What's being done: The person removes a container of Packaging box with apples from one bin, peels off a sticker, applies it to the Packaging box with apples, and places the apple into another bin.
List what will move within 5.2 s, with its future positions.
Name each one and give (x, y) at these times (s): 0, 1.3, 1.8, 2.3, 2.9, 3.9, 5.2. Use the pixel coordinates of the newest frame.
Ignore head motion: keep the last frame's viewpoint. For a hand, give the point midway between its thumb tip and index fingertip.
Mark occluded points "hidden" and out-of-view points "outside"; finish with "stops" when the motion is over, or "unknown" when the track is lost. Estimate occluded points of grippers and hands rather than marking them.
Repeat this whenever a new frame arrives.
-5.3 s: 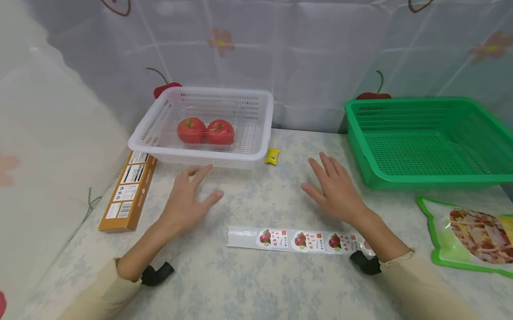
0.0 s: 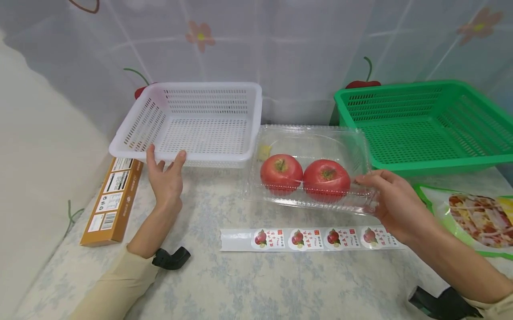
left hand: (169, 147) (168, 148) (168, 147) (166, 147) (215, 185) (250, 238) (250, 238)
right hand: (361, 176) (349, 182) (348, 181) (359, 188) (306, 235) (260, 243) (263, 237)

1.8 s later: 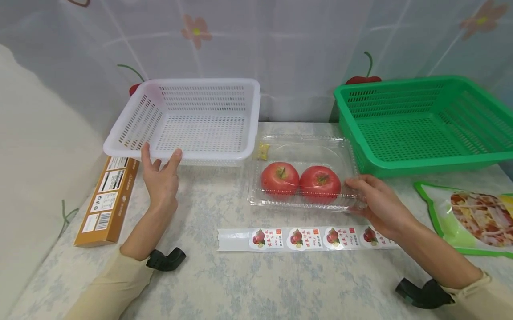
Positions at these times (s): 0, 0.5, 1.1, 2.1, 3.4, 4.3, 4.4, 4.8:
left hand: (163, 145) (161, 146) (212, 184) (249, 238) stops
right hand: (347, 180) (359, 187) (305, 235) (258, 244) (261, 237) (271, 242) stops

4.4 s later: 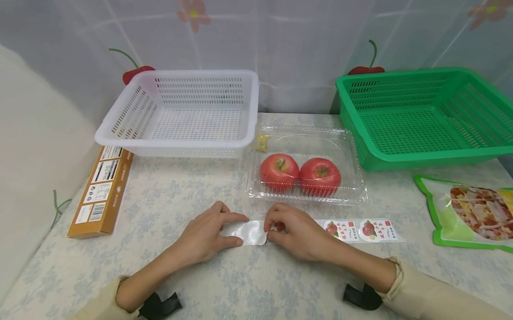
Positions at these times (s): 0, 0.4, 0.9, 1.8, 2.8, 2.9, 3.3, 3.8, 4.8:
white fruit label sticker: (261, 233) (266, 235) (269, 235) (284, 236) (301, 159) stops
left hand: (247, 232) (247, 232) (247, 231) (247, 232) (247, 231) (248, 231) (247, 232) (257, 187) (267, 175)
right hand: (270, 235) (273, 236) (276, 238) (289, 236) (307, 157) (307, 159) (305, 156) (312, 163) (297, 157)

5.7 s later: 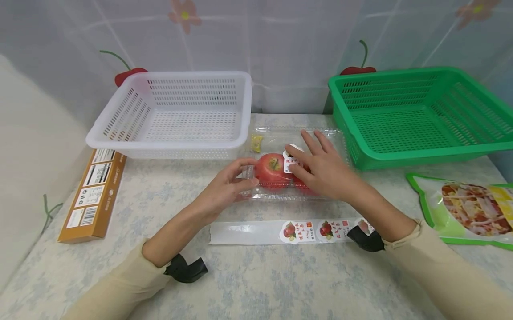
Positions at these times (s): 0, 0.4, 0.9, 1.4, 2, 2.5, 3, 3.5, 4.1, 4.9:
right hand: (291, 157) (298, 155) (299, 157) (301, 164) (292, 157) (294, 164) (297, 173) (297, 158) (327, 146) (461, 139)

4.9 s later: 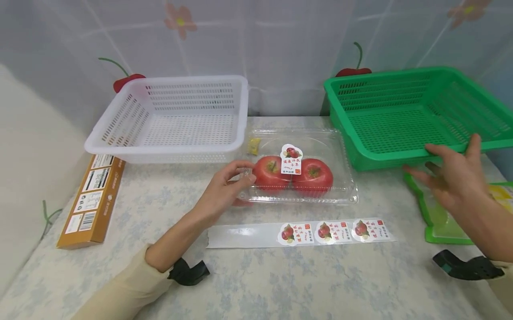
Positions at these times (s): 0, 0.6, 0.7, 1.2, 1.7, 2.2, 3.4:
clear plastic box with two apples: (297, 166) (296, 173) (297, 175) (305, 187) (358, 121) (406, 84) hidden
white fruit label sticker: (292, 159) (290, 166) (290, 168) (294, 178) (344, 110) (393, 70) hidden
left hand: (257, 172) (255, 178) (254, 180) (247, 192) (295, 132) (360, 85) unknown

